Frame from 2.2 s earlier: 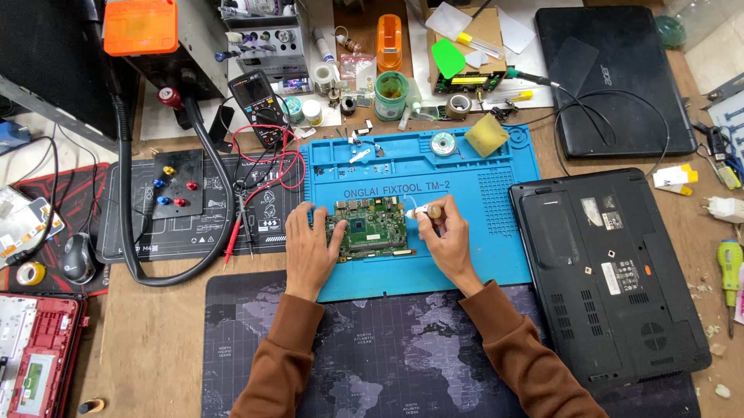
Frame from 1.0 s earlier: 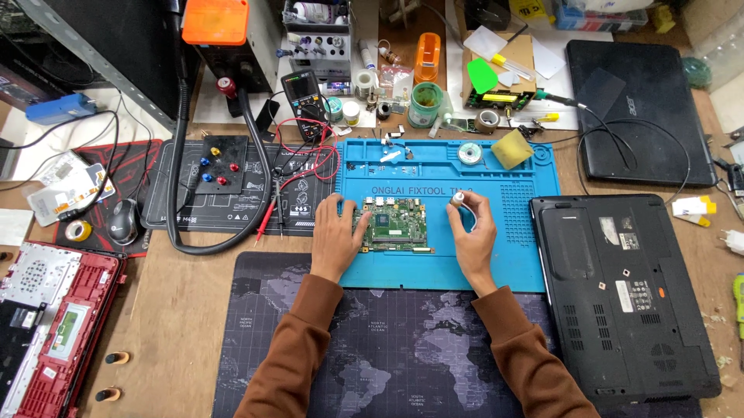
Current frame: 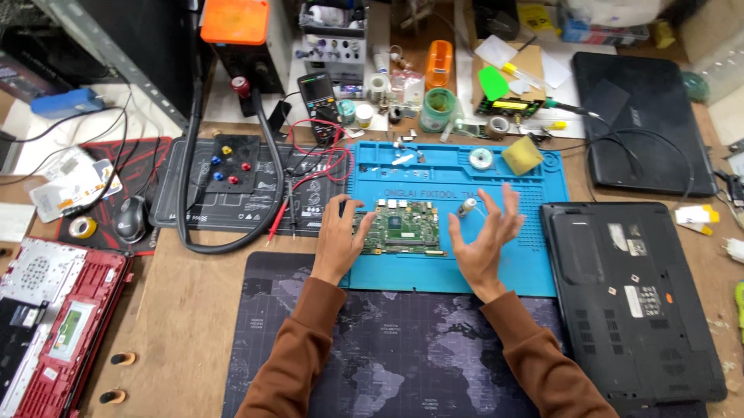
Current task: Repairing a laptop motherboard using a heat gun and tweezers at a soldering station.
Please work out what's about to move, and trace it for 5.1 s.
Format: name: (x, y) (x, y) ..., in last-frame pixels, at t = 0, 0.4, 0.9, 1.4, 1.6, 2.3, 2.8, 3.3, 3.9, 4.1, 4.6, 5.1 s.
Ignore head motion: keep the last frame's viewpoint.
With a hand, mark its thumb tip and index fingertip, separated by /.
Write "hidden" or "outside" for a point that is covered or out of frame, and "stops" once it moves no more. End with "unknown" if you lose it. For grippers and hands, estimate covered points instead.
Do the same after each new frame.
black metal PCB holder plate: (232, 164) (232, 164) (234, 166) (235, 166) (233, 163) (296, 177) (424, 235) (423, 239) stops
yellow magnetic pin: (227, 150) (227, 150) (227, 150) (227, 150) (222, 150) (281, 168) (416, 229) (415, 231) (409, 222) stops
blue magnetic pin: (216, 160) (216, 160) (216, 160) (216, 160) (214, 161) (275, 186) (404, 240) (404, 243) (400, 235) stops
red magnetic pin: (232, 180) (232, 180) (232, 180) (232, 180) (228, 178) (309, 200) (428, 260) (428, 264) (426, 257) (426, 257) (425, 258) (423, 267)
red magnetic pin: (245, 166) (245, 166) (245, 166) (245, 166) (240, 163) (315, 181) hidden hidden (438, 255) (439, 257) (439, 261) (440, 264)
blue magnetic pin: (217, 175) (217, 175) hidden hidden hidden hidden hidden hidden (409, 254) hidden hidden hidden
left hand: (370, 214)/(362, 210) (288, 185)/(275, 184) (227, 187)/(218, 180) (221, 192)/(215, 183) (221, 194)/(216, 183) (288, 191)/(292, 183) (411, 247)/(410, 220) (408, 251)/(411, 225) (406, 243)/(397, 220) (410, 246)/(398, 220) (412, 251)/(395, 224) (413, 252)/(397, 224)
right hand: (450, 215)/(480, 194) (343, 213)/(340, 179) (252, 190)/(258, 170) (238, 184)/(259, 174) (245, 183)/(248, 178) (327, 198)/(316, 187) (446, 247)/(434, 244) (447, 244)/(434, 248) (443, 245)/(430, 238) (436, 251)/(429, 241) (431, 250)/(427, 240) (424, 255)/(428, 241)

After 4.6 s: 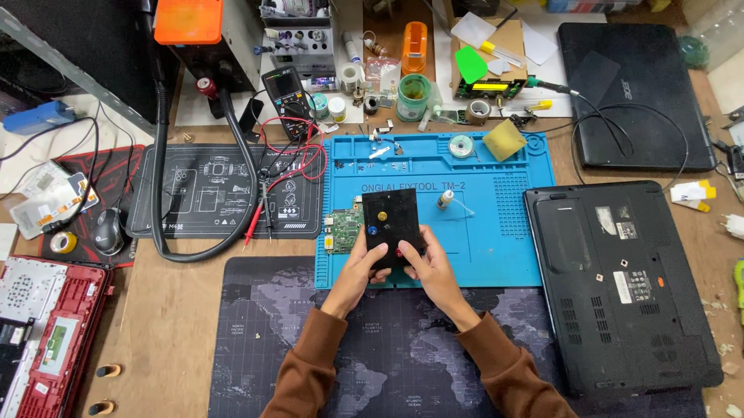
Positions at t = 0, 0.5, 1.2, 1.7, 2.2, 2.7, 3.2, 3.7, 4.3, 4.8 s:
black metal PCB holder plate: (391, 229) (392, 230) (399, 248) (397, 249) (394, 247) (393, 246) (395, 253) (379, 233) (385, 240) (388, 245)
yellow magnetic pin: (381, 216) (382, 217) (394, 231) (399, 214) (399, 213) (390, 209) (382, 204) (373, 199) (385, 206) (393, 211)
blue magnetic pin: (372, 230) (372, 231) (381, 242) (377, 241) (374, 240) (374, 237) (387, 211) (352, 202) (366, 204) (371, 207)
red magnetic pin: (399, 252) (398, 261) (398, 273) (396, 272) (394, 271) (393, 270) (398, 276) (385, 253) (393, 243) (402, 213)
red magnetic pin: (413, 254) (414, 258) (410, 280) (408, 281) (406, 279) (406, 279) (409, 284) (401, 257) (405, 268) (404, 275)
left hand: (385, 246)/(370, 218) (386, 247)/(372, 218) (386, 260)/(386, 227) (383, 259)/(382, 226) (382, 263)/(383, 230) (383, 261)/(382, 231) (391, 264)/(391, 232) (371, 247)/(369, 220) (381, 253)/(376, 220) (381, 253)/(379, 219)
right hand: (403, 244)/(399, 234) (394, 250)/(399, 235) (390, 239)/(403, 194) (398, 216)/(390, 205) (374, 252)/(379, 200) (373, 246)/(381, 205) (378, 215)/(391, 213) (381, 264)/(398, 196) (391, 249)/(398, 201) (398, 216)/(403, 204)

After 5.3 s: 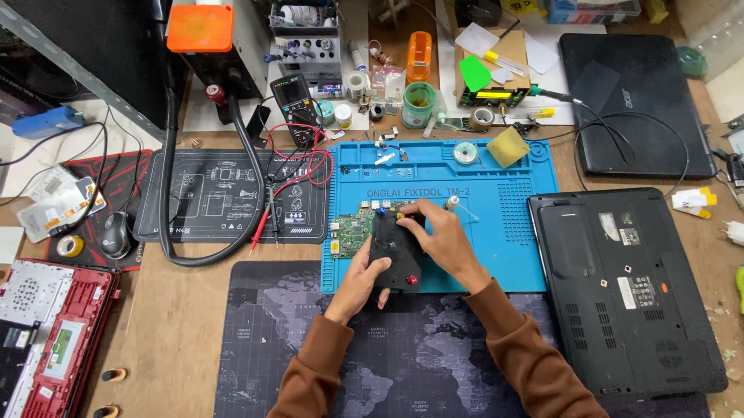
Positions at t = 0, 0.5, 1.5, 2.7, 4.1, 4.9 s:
red magnetic pin: (412, 280) (410, 282) (411, 283) (408, 281) (401, 224) (402, 218)
right hand: (401, 219)/(400, 211) (390, 218)/(394, 212) (380, 222)/(379, 205) (397, 225)/(397, 202) (400, 230)/(402, 217) (402, 223)/(404, 216)

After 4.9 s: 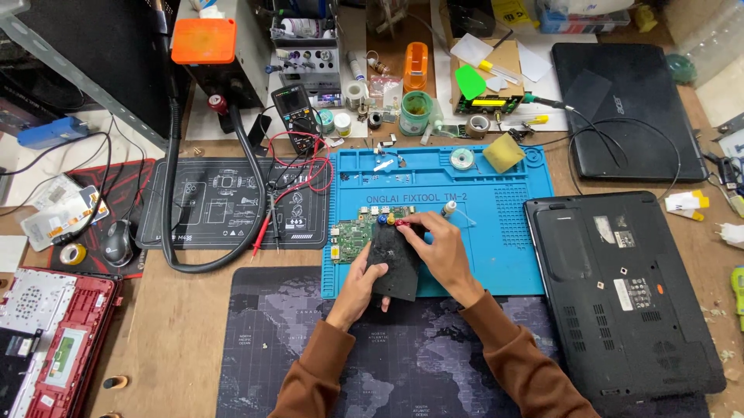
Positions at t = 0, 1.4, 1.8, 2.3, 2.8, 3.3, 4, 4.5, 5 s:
black metal PCB holder plate: (395, 260) (386, 248) (389, 252) stops
blue magnetic pin: hidden (377, 266) (396, 247) (413, 223) (411, 220) (414, 222) hidden hidden (411, 222)
left hand: (387, 267)/(387, 236) (369, 246)/(371, 228) (371, 250)/(381, 231) (373, 249)/(387, 232) (371, 249)/(384, 233) (375, 249)/(389, 235) (367, 250)/(378, 236) stops
right hand: (402, 227)/(404, 220) (367, 275)/(393, 208) (387, 251)/(404, 205) (407, 228)/(407, 216) (407, 228)/(407, 212) (422, 222)/(421, 220) (410, 221)/(406, 217) (398, 221)/(396, 213) (398, 222)/(398, 215)

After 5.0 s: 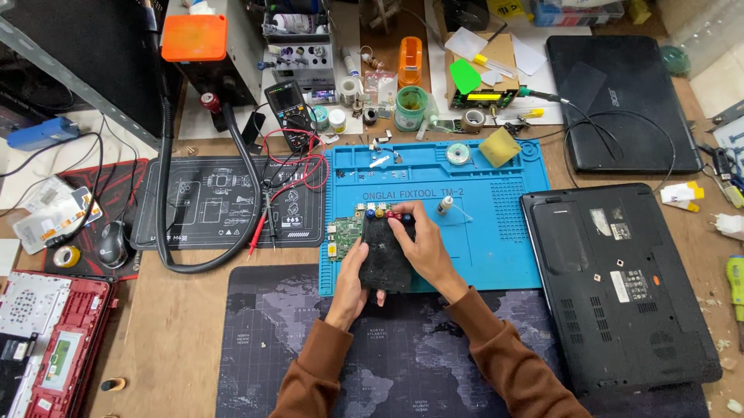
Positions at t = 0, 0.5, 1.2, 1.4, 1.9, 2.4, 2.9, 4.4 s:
small white flux dispenser: (444, 204) (444, 204) (444, 204) (444, 204) (444, 204) (444, 204) (447, 143) hidden
black metal PCB holder plate: (387, 253) (388, 254) (389, 255) (390, 256) (392, 256) (391, 255) (391, 253) (408, 277)
left hand: (365, 248)/(379, 235) (369, 245)/(383, 228) (370, 249)/(384, 233) (373, 248)/(386, 233) (373, 251)/(386, 237) (372, 249)/(386, 234) (373, 246)/(388, 232) (396, 249)/(412, 255)
right hand: (393, 218)/(393, 211) (383, 218)/(386, 211) (383, 216)/(384, 212) (379, 219)/(379, 206) (380, 222)/(382, 199) (434, 209)/(461, 175) (437, 150)/(446, 138) (436, 294)/(401, 242)

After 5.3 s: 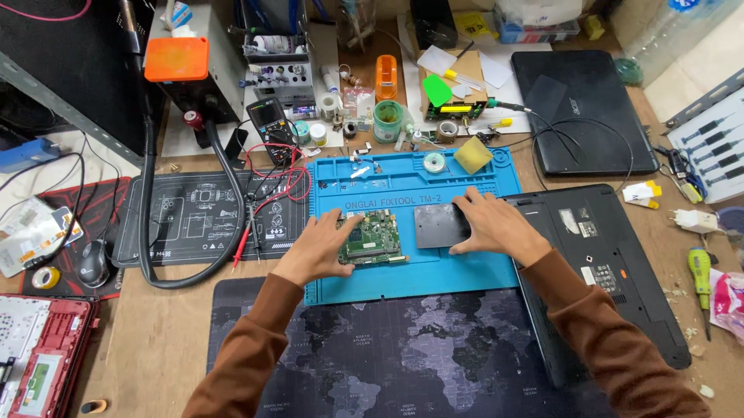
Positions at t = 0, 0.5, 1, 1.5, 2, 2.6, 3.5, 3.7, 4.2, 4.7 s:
black metal PCB holder plate: (443, 225) (400, 227) stops
green laptop motherboard: (365, 238) (354, 225) (356, 234) (365, 234) (365, 234) (362, 237) (344, 241) stops
left hand: (351, 269)/(360, 218) (341, 259)/(346, 207) (343, 266)/(350, 218) (348, 263)/(358, 219) (349, 262)/(358, 221) (352, 252)/(351, 219) (197, 158)/(196, 150) (193, 154)/(194, 148) (203, 160)/(206, 156) (205, 161)/(206, 159)
right hand: (456, 250)/(457, 203) (400, 258)/(407, 209) (406, 251)/(409, 201) (421, 232)/(422, 208) (426, 226)/(423, 206) (408, 222)/(406, 218) (208, 144)/(217, 133) (209, 130)/(224, 123) (204, 124)/(226, 114) (203, 125)/(224, 110)

